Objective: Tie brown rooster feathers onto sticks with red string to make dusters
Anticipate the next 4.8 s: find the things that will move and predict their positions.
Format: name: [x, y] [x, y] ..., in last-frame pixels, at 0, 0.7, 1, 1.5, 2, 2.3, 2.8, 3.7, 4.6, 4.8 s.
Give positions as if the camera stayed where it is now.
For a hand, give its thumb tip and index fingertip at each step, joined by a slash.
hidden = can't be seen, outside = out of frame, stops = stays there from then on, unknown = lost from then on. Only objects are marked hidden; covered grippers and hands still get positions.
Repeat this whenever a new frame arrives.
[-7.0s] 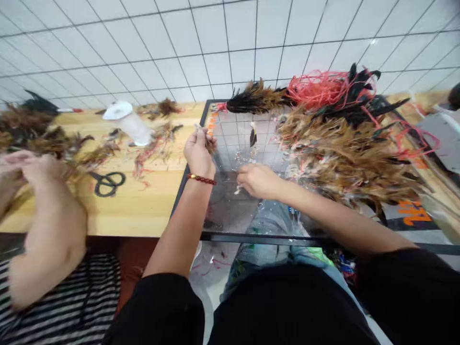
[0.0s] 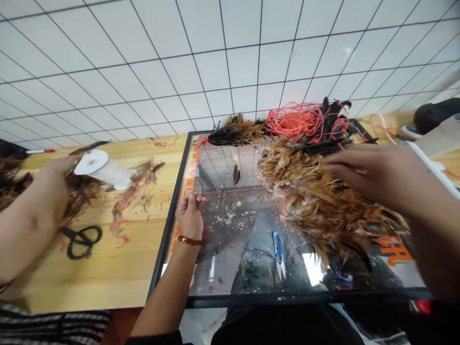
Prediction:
small bunch of brown feathers: [197, 200] [196, 198] [228, 205] [249, 217] [225, 206] [215, 204] [209, 207] [213, 207] stops
single brown feather: hidden [257, 140] [260, 163] [254, 213] hidden hidden hidden hidden hidden hidden
left hand: [193, 192]/[195, 197] [193, 190]/[196, 195] [227, 194]/[229, 197] [253, 206]/[256, 206] [225, 195]/[227, 198] [212, 195]/[216, 198] [206, 195]/[208, 197] [209, 195]/[211, 199] stops
right hand: [329, 167]/[319, 168] [248, 138]/[255, 140] [252, 178]/[252, 178] [258, 217]/[250, 219] [271, 147]/[265, 145] [276, 160]/[274, 163] [284, 173]/[282, 175] [284, 145]/[276, 147] [280, 142]/[280, 141] [279, 143]/[279, 143]

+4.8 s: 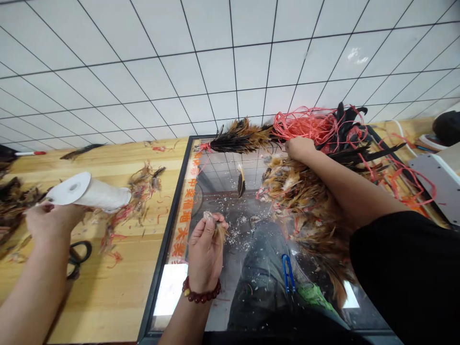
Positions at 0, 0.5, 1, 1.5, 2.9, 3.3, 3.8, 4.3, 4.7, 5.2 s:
small bunch of brown feathers: [217, 227] [217, 233] [211, 231] [222, 232] [251, 261] [263, 259] [271, 281] [279, 295] [247, 279] [168, 311]
short piece of red string: hidden hidden hidden hidden [198, 279] [198, 279] [198, 279] [198, 279] [198, 279] [197, 268]
left hand: [213, 219]/[216, 219] [212, 223]/[215, 222] [207, 221]/[213, 221] [220, 217]/[222, 222] [255, 245]/[255, 243] [271, 247]/[267, 238] [288, 279]/[282, 269] [294, 292]/[291, 285] [254, 278]/[255, 272] [167, 293]/[175, 284]
right hand: [288, 151]/[287, 150] [275, 143]/[280, 146] [270, 152]/[272, 154] [273, 154]/[284, 150] [273, 252]/[275, 246] [266, 249]/[270, 252] [282, 275]/[272, 248] [284, 279]/[286, 272] [244, 259]/[247, 255] [210, 257]/[207, 260]

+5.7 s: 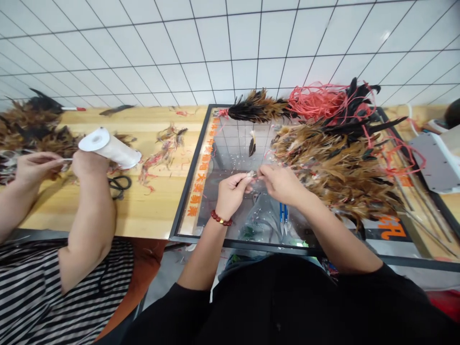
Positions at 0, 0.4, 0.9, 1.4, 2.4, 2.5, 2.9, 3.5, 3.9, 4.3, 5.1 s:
small bunch of brown feathers: [249, 180] [258, 178] [263, 172] [268, 177] [267, 176] [267, 178] [272, 178] [268, 176] [268, 178] [264, 171] [251, 175]
short piece of red string: [255, 178] [263, 176] [267, 169] [274, 173] [270, 175] [268, 177] [275, 176] [271, 173] [272, 176] [267, 167] [258, 167]
left hand: [254, 177]/[255, 179] [268, 178]/[264, 186] [271, 170]/[269, 176] [275, 179]/[268, 186] [271, 174]/[268, 180] [269, 173]/[267, 178] [273, 178]/[273, 180] [270, 172]/[270, 175] [273, 177]/[273, 180] [266, 169]/[264, 172] [253, 165]/[251, 165]
right hand: [262, 178]/[257, 179] [263, 177]/[255, 170] [268, 166]/[268, 167] [281, 170]/[277, 175] [273, 179]/[271, 184] [271, 185]/[270, 189] [271, 168]/[272, 175] [270, 171]/[273, 179] [269, 170]/[269, 176] [267, 164]/[270, 165] [258, 169]/[260, 172]

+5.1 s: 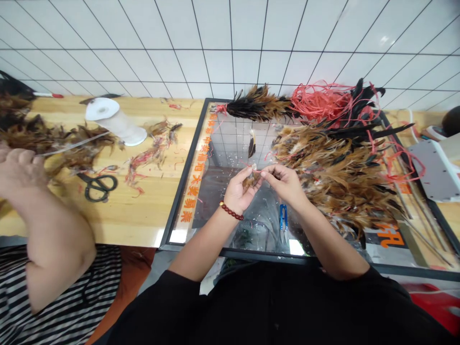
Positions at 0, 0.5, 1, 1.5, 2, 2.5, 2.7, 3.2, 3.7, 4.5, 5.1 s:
small bunch of brown feathers: [252, 179] [260, 177] [260, 178] [265, 178] [273, 179] [267, 177] [268, 172] [264, 170] stops
short piece of red string: [259, 172] [265, 174] [263, 176] hidden hidden hidden hidden hidden hidden [268, 178] hidden
left hand: [253, 168]/[252, 169] [266, 175]/[265, 175] [261, 170]/[259, 172] [272, 177]/[269, 179] [275, 182]/[269, 187] [269, 175]/[266, 176] [270, 177]/[265, 174] [267, 177]/[260, 175] [266, 179]/[269, 175] [264, 180]/[268, 180] [265, 171]/[257, 178]
right hand: [259, 174]/[261, 176] [277, 171]/[279, 174] [272, 179]/[272, 181] [271, 175]/[268, 179] [276, 171]/[272, 173] [272, 177]/[269, 180] [272, 178]/[269, 179] [267, 189]/[264, 167] [269, 190]/[266, 172] [276, 176]/[268, 178] [272, 182]/[267, 179]

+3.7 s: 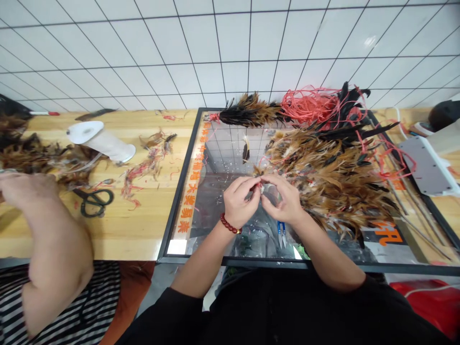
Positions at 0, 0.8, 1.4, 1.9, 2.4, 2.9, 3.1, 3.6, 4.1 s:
small bunch of brown feathers: [257, 179] [254, 175] [256, 177] [262, 182] [257, 185] [264, 186] [266, 188] [268, 181] [274, 184]
left hand: [260, 185]/[262, 181] [257, 187]/[261, 186] [257, 178]/[251, 184] [265, 183]/[257, 184] [260, 188]/[261, 192] [268, 187]/[264, 190] [268, 185]/[262, 189] [270, 189]/[259, 183] [260, 187]/[257, 179]
right hand: [263, 196]/[259, 179] [268, 182]/[261, 184] [267, 187]/[261, 184] [270, 184]/[269, 190] [267, 189]/[262, 186] [270, 187]/[266, 188] [269, 190]/[266, 190] [267, 179]/[268, 190] [261, 185]/[264, 189]

